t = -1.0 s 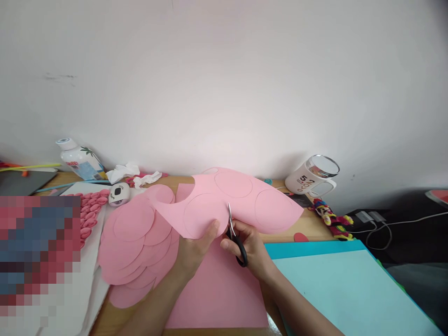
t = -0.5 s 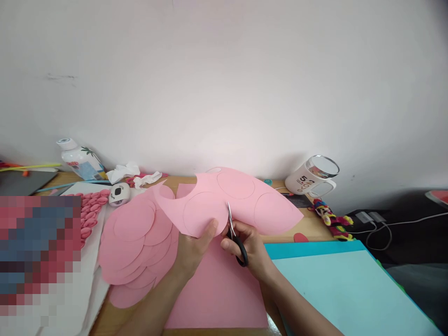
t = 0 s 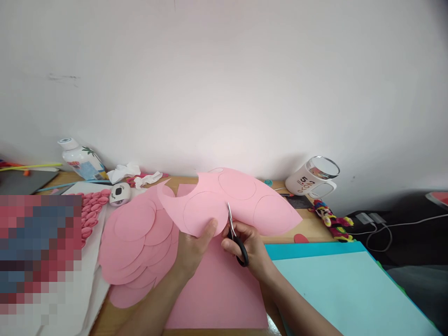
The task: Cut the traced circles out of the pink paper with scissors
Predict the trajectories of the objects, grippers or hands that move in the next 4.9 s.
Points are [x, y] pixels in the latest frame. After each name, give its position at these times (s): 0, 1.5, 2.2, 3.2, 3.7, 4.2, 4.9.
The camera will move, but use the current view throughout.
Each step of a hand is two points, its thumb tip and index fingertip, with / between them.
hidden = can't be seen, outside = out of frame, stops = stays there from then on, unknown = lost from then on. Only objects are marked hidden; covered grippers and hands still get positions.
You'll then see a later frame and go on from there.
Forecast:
left hand: [214, 222]/[203, 202] [220, 224]/[219, 217] [217, 222]/[214, 212] [219, 223]/[219, 221] [220, 224]/[220, 218] stops

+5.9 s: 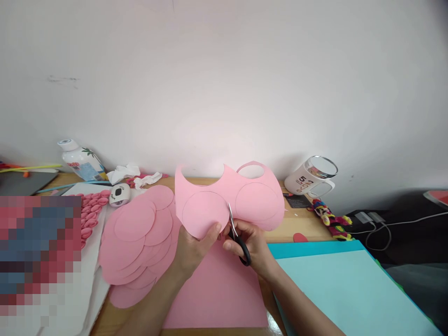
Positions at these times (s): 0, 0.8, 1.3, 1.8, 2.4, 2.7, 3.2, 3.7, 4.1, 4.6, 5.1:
pink paper with traced circles: [222, 199] [222, 199] [221, 200] [221, 208] stops
left hand: [219, 225]/[219, 225] [217, 224]/[217, 234] [215, 221]/[218, 230] [217, 227]/[217, 216] [215, 224]/[215, 219] [217, 225]/[215, 215] [216, 224]/[215, 219] [216, 223]/[216, 228] [218, 225]/[215, 219] [219, 227]/[215, 223] [217, 227]/[215, 227]

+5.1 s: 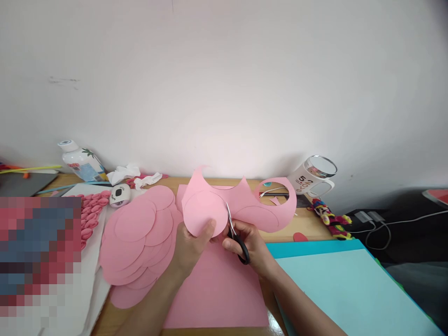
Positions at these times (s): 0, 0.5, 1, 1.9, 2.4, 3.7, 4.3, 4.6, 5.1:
left hand: [217, 227]/[216, 227] [215, 228]/[212, 223] [213, 220]/[217, 229] [222, 225]/[220, 219] [222, 226]/[217, 222] [219, 221]/[214, 214] [220, 225]/[217, 222] stops

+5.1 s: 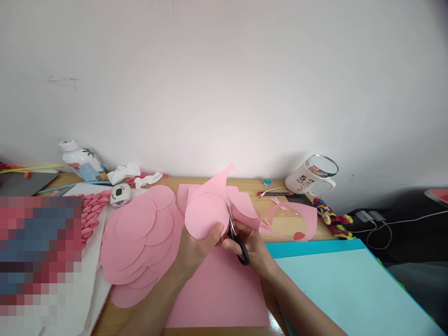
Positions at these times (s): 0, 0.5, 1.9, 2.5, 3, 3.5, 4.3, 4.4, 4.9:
left hand: [221, 225]/[219, 219] [222, 227]/[218, 225] [223, 225]/[220, 217] [223, 226]/[220, 215] [221, 226]/[220, 221] [220, 224]/[219, 220] [216, 222]/[215, 233] [215, 221]/[215, 232] [217, 221]/[216, 221]
right hand: [222, 248]/[224, 241] [222, 246]/[227, 243] [223, 245]/[218, 230] [222, 247]/[220, 237] [224, 244]/[225, 242] [223, 245]/[226, 245] [222, 243]/[226, 246] [222, 243]/[225, 246] [218, 239]/[214, 235]

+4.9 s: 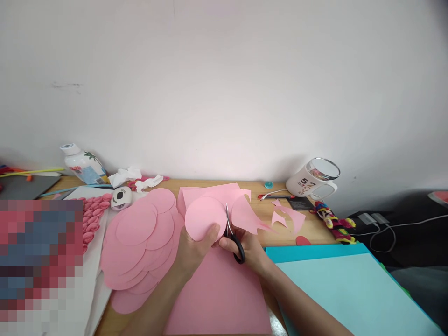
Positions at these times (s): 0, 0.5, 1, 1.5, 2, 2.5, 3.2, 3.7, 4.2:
left hand: [218, 225]/[218, 225] [223, 229]/[224, 232] [223, 229]/[222, 228] [222, 230]/[220, 237] [217, 227]/[221, 243] [222, 229]/[222, 232] [221, 230]/[219, 238] [221, 229]/[219, 238] [221, 230]/[219, 241]
right hand: [220, 244]/[215, 240] [224, 248]/[222, 244] [224, 247]/[226, 245] [226, 243]/[229, 248] [226, 242]/[232, 248] [223, 247]/[232, 246] [222, 247]/[232, 246] [225, 247]/[232, 245] [222, 251]/[238, 245]

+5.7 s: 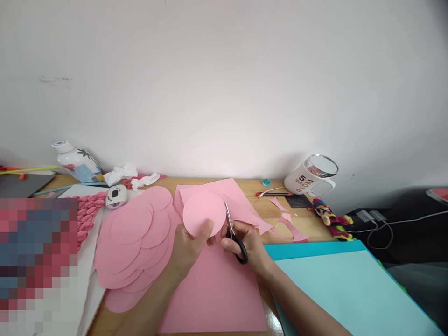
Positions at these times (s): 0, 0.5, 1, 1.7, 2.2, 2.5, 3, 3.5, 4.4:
left hand: [214, 228]/[213, 243] [216, 227]/[212, 236] [218, 227]/[218, 227] [217, 228]/[217, 229] [216, 226]/[215, 235] [215, 226]/[214, 232] [217, 226]/[214, 232] [219, 228]/[215, 235] [216, 229]/[213, 241]
right hand: [220, 240]/[227, 242] [218, 246]/[224, 244] [217, 247]/[225, 251] [217, 243]/[224, 250] [218, 242]/[224, 248] [217, 243]/[224, 247] [216, 246]/[221, 246] [216, 244]/[230, 249] [219, 239]/[228, 239]

